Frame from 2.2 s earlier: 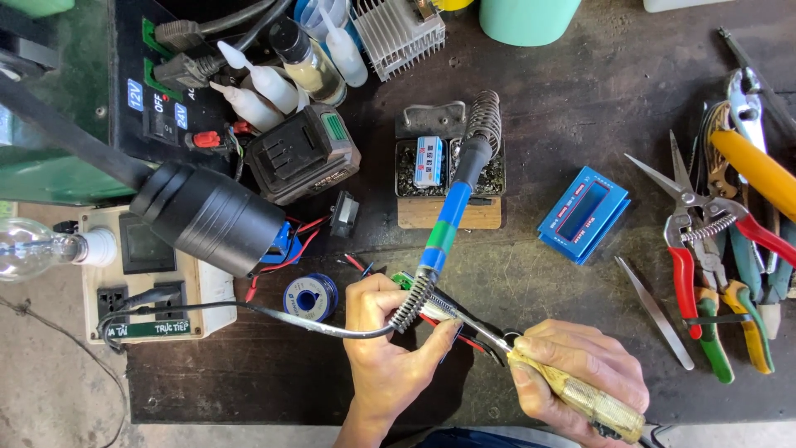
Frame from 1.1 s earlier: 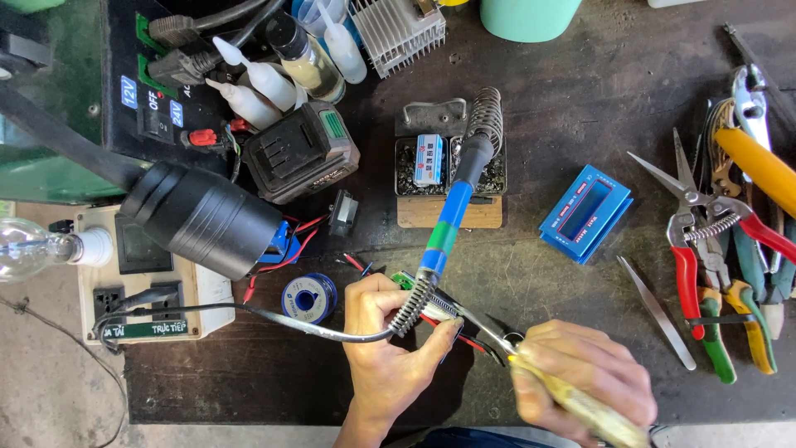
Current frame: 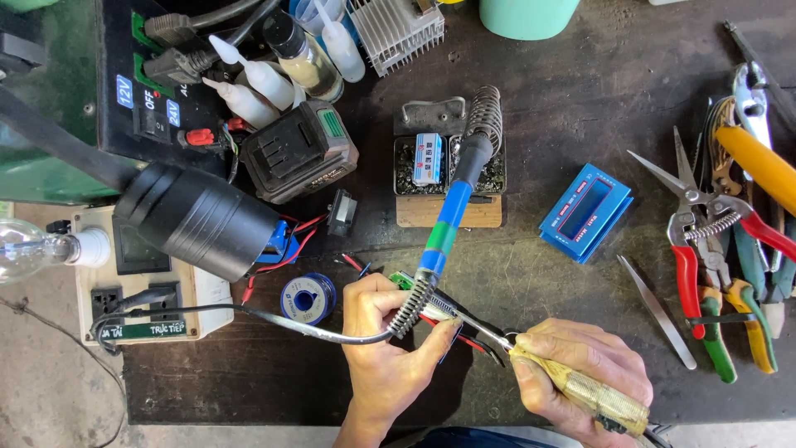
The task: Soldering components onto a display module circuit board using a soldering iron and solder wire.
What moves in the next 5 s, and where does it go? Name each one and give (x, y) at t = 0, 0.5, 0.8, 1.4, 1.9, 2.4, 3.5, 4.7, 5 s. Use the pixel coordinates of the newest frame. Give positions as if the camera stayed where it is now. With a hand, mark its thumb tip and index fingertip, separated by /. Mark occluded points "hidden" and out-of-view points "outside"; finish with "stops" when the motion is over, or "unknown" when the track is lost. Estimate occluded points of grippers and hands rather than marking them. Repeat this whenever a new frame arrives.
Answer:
soldering iron with worn yellow handle: (556, 372) (555, 372) (554, 371) (563, 376) (573, 377) (564, 377) (563, 379) (548, 377) (549, 377)
right hand: (512, 357)/(524, 342) (512, 357)/(524, 341) (512, 357)/(525, 341) (516, 359)/(529, 343) (532, 365)/(539, 344) (518, 365)/(534, 348) (520, 368)/(538, 350) (507, 365)/(521, 347) (507, 364)/(521, 346)

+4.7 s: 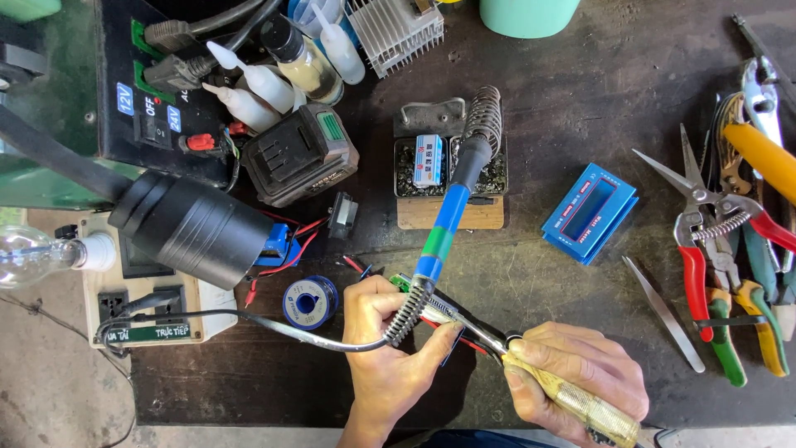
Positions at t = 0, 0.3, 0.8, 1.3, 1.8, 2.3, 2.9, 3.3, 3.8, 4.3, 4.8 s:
soldering iron with worn yellow handle: (549, 382) (549, 382) (570, 385) (560, 384) (546, 384) (544, 383) (576, 388) (566, 383) (561, 383) (559, 382) (569, 392)
right hand: (507, 369)/(521, 351) (507, 368)/(521, 350) (530, 374)/(543, 354) (519, 372)/(532, 352) (504, 372)/(519, 350) (503, 369)/(517, 350) (533, 376)/(549, 354) (521, 367)/(532, 351) (516, 366)/(527, 349) (518, 366)/(527, 349) (526, 373)/(542, 356)

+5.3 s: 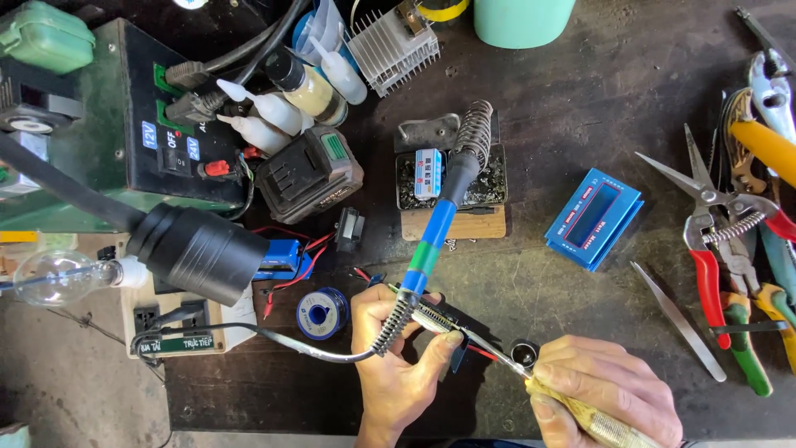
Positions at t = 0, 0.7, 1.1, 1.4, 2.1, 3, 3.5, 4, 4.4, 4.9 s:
soldering iron with worn yellow handle: (572, 407) (555, 401) (553, 401) (554, 404) (561, 397) (560, 397) (601, 395) (601, 283) (584, 213) (569, 219)
green display module circuit board with wires: (429, 315) (432, 315) (432, 314) (435, 314) (434, 313) (435, 313) (436, 317) (427, 308) (421, 313) (412, 312)
right hand: (533, 385)/(545, 371) (514, 375)/(527, 363) (511, 375)/(525, 363) (514, 378)/(525, 366) (517, 376)/(529, 357) (514, 373)/(529, 358) (570, 388)/(588, 367) (578, 259)/(584, 256) (534, 200)/(539, 195) (520, 204)/(526, 198)

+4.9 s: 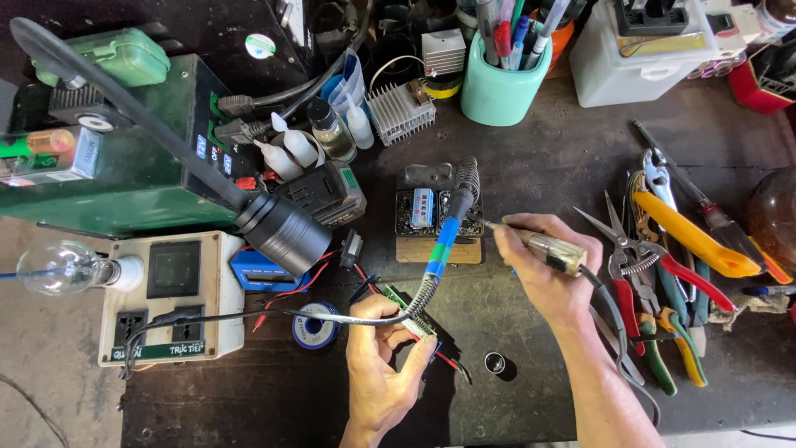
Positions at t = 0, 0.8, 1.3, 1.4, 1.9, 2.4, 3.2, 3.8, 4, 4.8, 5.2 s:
soldering iron with worn yellow handle: (535, 241) (519, 244) (539, 247) (553, 276) (532, 393) (520, 387) (518, 381) (518, 379) (520, 378) (516, 383) (512, 389)
right hand: (500, 229)/(504, 225) (482, 231)/(488, 225) (501, 235)/(510, 226) (530, 262)/(533, 256) (496, 380)/(510, 374) (489, 376)/(497, 360) (488, 375)/(497, 360) (489, 375)/(497, 357) (490, 371)/(498, 355) (482, 375)/(494, 353) (477, 373)/(489, 356)

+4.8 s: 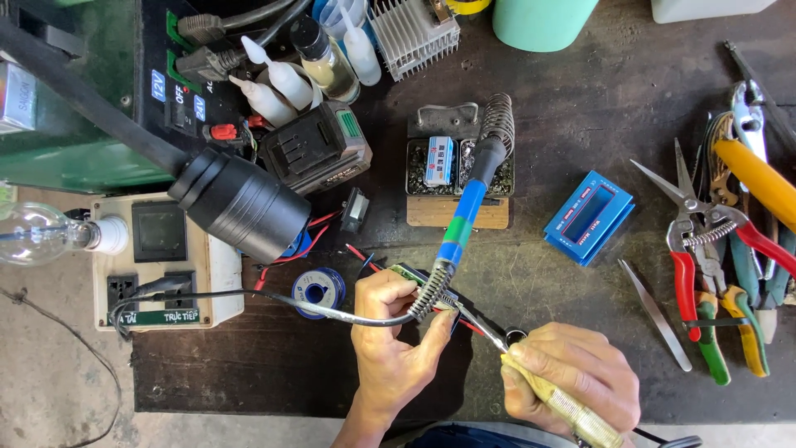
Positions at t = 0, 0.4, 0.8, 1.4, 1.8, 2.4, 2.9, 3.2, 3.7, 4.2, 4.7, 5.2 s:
soldering iron with worn yellow handle: (542, 387) (537, 393) (558, 387) (553, 385) (549, 384) (546, 385) (577, 391) (574, 389) (557, 386) (551, 385) (550, 385) (561, 387)
right hand: (501, 374)/(517, 350) (495, 369)/(511, 352) (519, 371)/(535, 353) (514, 366)/(528, 349) (510, 368)/(522, 348) (508, 364)/(523, 349) (544, 379)/(558, 361) (541, 377)/(554, 358) (513, 379)/(528, 351) (509, 367)/(523, 347) (508, 365)/(523, 347) (520, 367)/(535, 349)

